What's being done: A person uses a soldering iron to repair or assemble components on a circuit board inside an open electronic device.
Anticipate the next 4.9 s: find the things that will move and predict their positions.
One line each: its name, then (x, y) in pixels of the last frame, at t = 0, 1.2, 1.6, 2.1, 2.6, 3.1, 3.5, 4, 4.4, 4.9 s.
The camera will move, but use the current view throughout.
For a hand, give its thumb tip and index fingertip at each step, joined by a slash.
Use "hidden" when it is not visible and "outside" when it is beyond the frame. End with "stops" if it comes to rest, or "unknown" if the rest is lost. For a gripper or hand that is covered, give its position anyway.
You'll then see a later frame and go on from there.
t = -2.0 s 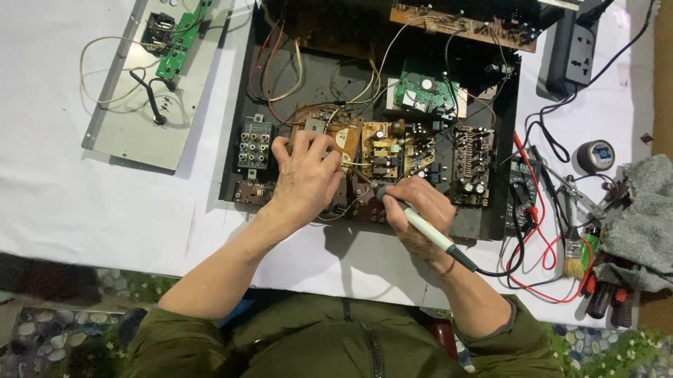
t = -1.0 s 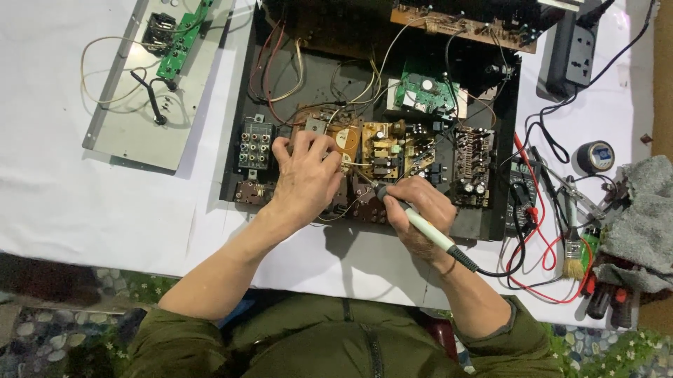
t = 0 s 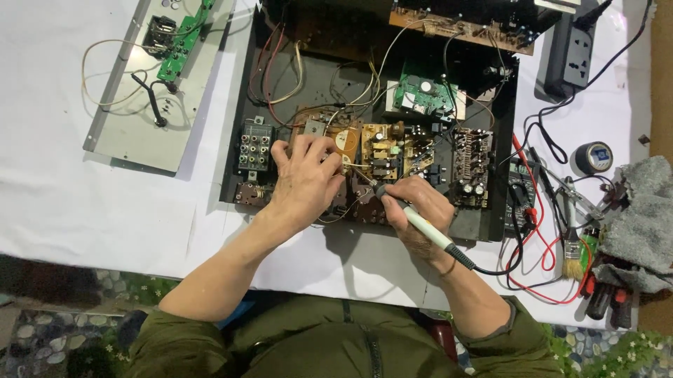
left hand: (337, 178)/(333, 173) outside/(495, 377) outside/(544, 369) (406, 217)/(406, 190) (338, 171)/(331, 168) (335, 175)/(331, 171) stops

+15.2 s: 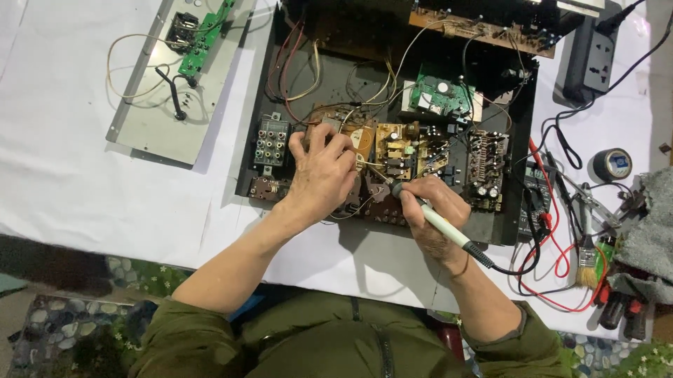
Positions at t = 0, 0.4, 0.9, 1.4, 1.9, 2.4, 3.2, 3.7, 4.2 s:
white-handled soldering iron: (431, 216) (429, 217) (433, 218) (434, 218) (434, 216) (433, 217) (426, 218) (482, 213) (508, 196)
left hand: (350, 173)/(346, 172) (350, 173)/(346, 172) (350, 174)/(346, 172) (350, 174)/(347, 171) (350, 173)/(346, 172) (350, 174)/(348, 171) (350, 173)/(347, 171) (351, 173)/(347, 169) (396, 175)/(389, 137)
right hand: (403, 188)/(402, 187) (399, 188)/(400, 189) (403, 189)/(402, 189) (406, 188)/(403, 190) (405, 184)/(404, 187) (403, 187)/(402, 187) (396, 191)/(397, 190) (452, 181)/(452, 182) (494, 160)/(487, 162)

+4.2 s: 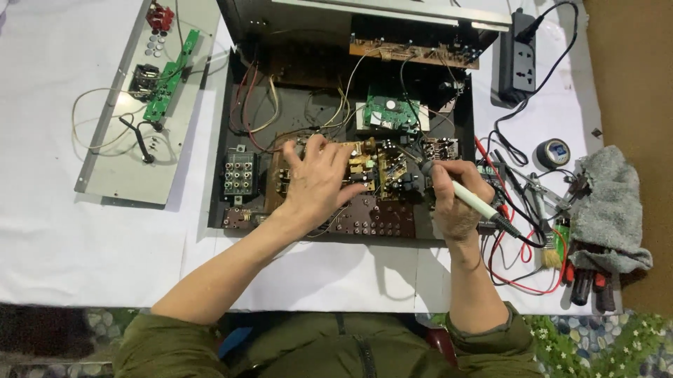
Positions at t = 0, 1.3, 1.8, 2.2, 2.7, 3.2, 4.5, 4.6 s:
white-handled soldering iron: (461, 192) (483, 190) (475, 186) (475, 185) (472, 183) (496, 189) (475, 186) (476, 185)
left hand: (361, 187)/(349, 153) (385, 193)/(393, 184) stops
right hand: (442, 162)/(437, 164) (465, 158)/(461, 165) (455, 157)/(452, 164) (455, 156)/(451, 164) (451, 155)/(447, 163) (482, 159)/(473, 163) (451, 157)/(447, 167) (451, 157)/(447, 166)

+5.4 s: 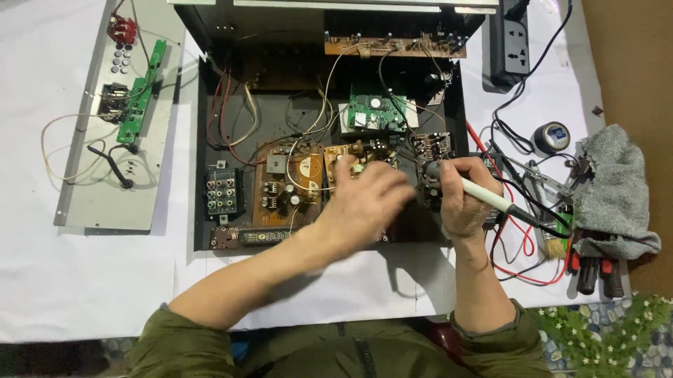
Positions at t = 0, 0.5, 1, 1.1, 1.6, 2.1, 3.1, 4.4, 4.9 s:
white-handled soldering iron: (469, 188) (471, 189) (475, 187) (474, 188) (473, 188) (570, 196) (575, 192) (477, 182) (480, 185)
left hand: (394, 204)/(410, 199) outside outside outside outside (208, 372)/(211, 377) (253, 374)/(275, 376) (379, 203)/(381, 183) (379, 193)/(380, 184)
right hand: (448, 159)/(444, 166) (451, 163)/(447, 171) (453, 163)/(449, 170) (451, 162)/(447, 170) (451, 158)/(447, 169) (572, 174)/(554, 171) (585, 177)/(560, 179) (450, 165)/(448, 163) (450, 168)/(448, 167)

